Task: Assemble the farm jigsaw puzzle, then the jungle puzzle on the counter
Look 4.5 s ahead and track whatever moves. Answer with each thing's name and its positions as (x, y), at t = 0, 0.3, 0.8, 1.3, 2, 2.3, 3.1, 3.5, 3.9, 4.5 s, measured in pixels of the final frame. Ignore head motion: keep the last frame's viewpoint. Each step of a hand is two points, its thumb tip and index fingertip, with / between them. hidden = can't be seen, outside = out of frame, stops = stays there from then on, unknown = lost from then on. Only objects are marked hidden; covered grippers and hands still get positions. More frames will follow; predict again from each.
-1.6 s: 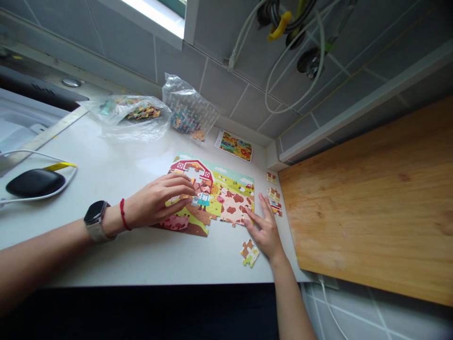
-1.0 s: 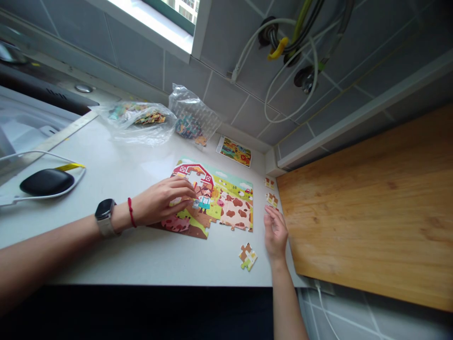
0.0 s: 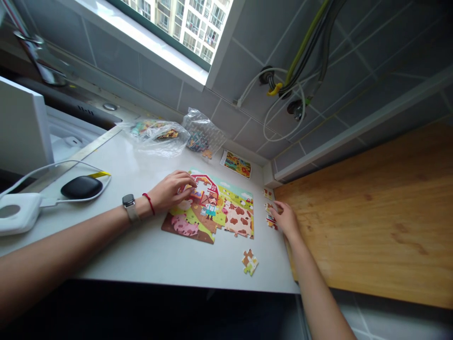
red barn puzzle piece: (271, 221) (271, 220) (263, 212) (203, 185) stops
left hand: (194, 189)/(196, 191) (193, 187)/(195, 189) (190, 184)/(193, 184) (187, 183)/(193, 184) (192, 198)/(198, 185) (192, 196)/(197, 186) (192, 196)/(197, 186) (192, 196)/(197, 186) (192, 196)/(197, 187) (191, 182)/(195, 174)
right hand: (270, 207)/(274, 204) (269, 219)/(272, 209) (264, 213)/(267, 215) (208, 184)/(210, 185) (207, 195)/(209, 183) (209, 195)/(209, 185) (210, 195)/(210, 186) (210, 195)/(209, 185) (210, 195)/(209, 187) (229, 187)/(226, 182)

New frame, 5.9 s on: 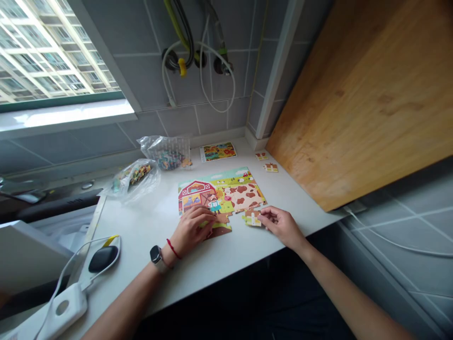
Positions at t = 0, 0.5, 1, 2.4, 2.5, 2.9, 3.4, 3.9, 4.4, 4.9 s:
green and brown fence puzzle piece: (252, 218) (253, 216) (266, 210) (234, 221) stops
left hand: (213, 221)/(218, 220) (215, 220)/(218, 221) (214, 221)/(218, 221) (215, 221)/(220, 221) (217, 225)/(223, 220) (222, 236)/(229, 222) (223, 237)/(230, 222) (224, 237)/(230, 222) (221, 233)/(225, 216) (207, 219)/(212, 218)
right hand: (258, 216)/(259, 217) (259, 215)/(257, 212) (265, 208)/(267, 206) (235, 215)/(238, 212) (234, 215)/(237, 212) (235, 215)/(238, 212) (245, 218)/(240, 214) (236, 227)/(233, 213) (244, 215)/(242, 204) (272, 173)/(268, 164)

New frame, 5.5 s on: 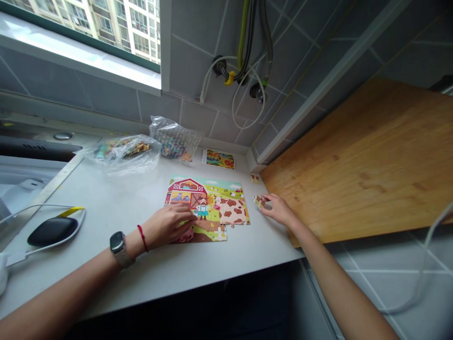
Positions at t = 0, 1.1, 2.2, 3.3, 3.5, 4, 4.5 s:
fence corner puzzle piece: (260, 200) (247, 231) stops
fence and cow edge puzzle piece: (256, 178) (256, 178) (255, 178) (256, 193) (256, 193) (257, 197) (239, 221)
left hand: (195, 222)/(197, 224) (196, 221)/(197, 224) (195, 219)/(196, 223) (195, 220)/(196, 224) (195, 219)/(195, 223) (187, 203)/(193, 195) (159, 184)/(169, 177)
right hand: (261, 209)/(258, 197) (252, 236)/(242, 229) (256, 185)/(250, 176) (254, 196)/(255, 190) (254, 196)/(255, 189) (255, 200)/(254, 193) (244, 227)/(238, 218)

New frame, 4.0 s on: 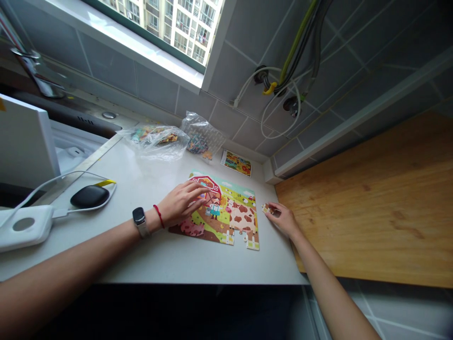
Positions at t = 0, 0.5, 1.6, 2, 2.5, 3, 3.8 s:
fence and cow edge puzzle piece: (268, 209) (249, 229) (245, 238) (241, 243) stops
left hand: (205, 199)/(211, 193) (185, 175)/(192, 170) (225, 262)/(238, 245) (227, 258)/(238, 243) (189, 228)/(198, 208) (194, 233)/(197, 212) (202, 219)/(205, 200)
right hand: (266, 212)/(266, 204) (252, 236)/(248, 226) (246, 249)/(243, 234) (246, 249)/(245, 233) (248, 247)/(248, 232) (252, 246)/(248, 236) (234, 222)/(235, 205)

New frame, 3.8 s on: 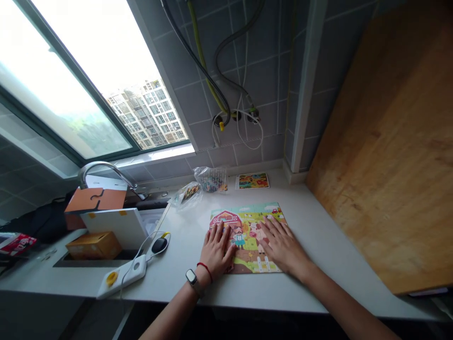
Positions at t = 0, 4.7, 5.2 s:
clear plastic bag: (188, 195) (215, 201) (205, 199)
stack of jungle puzzle pieces: (190, 193) (209, 201) (247, 199)
right hand: (259, 238)/(258, 221) (205, 208)/(208, 192) (245, 202)/(249, 190)

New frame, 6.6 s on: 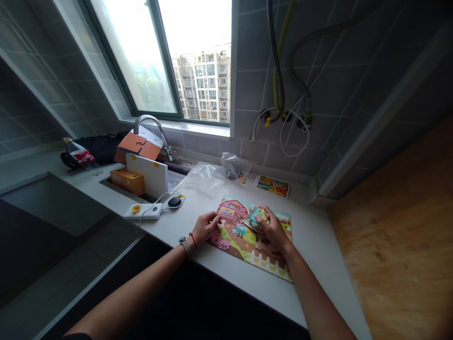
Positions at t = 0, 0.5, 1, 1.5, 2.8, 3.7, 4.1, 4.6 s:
stack of jungle puzzle pieces: (258, 219) (257, 216) (251, 216) (256, 216) hidden (312, 218) (309, 218) (300, 210)
left hand: (223, 218)/(222, 222) (246, 215)/(250, 206) (244, 215)/(247, 205) (242, 209)/(246, 206) (238, 208)/(242, 209) (240, 210)/(241, 213) (239, 207)/(242, 210) (234, 197)/(237, 200)

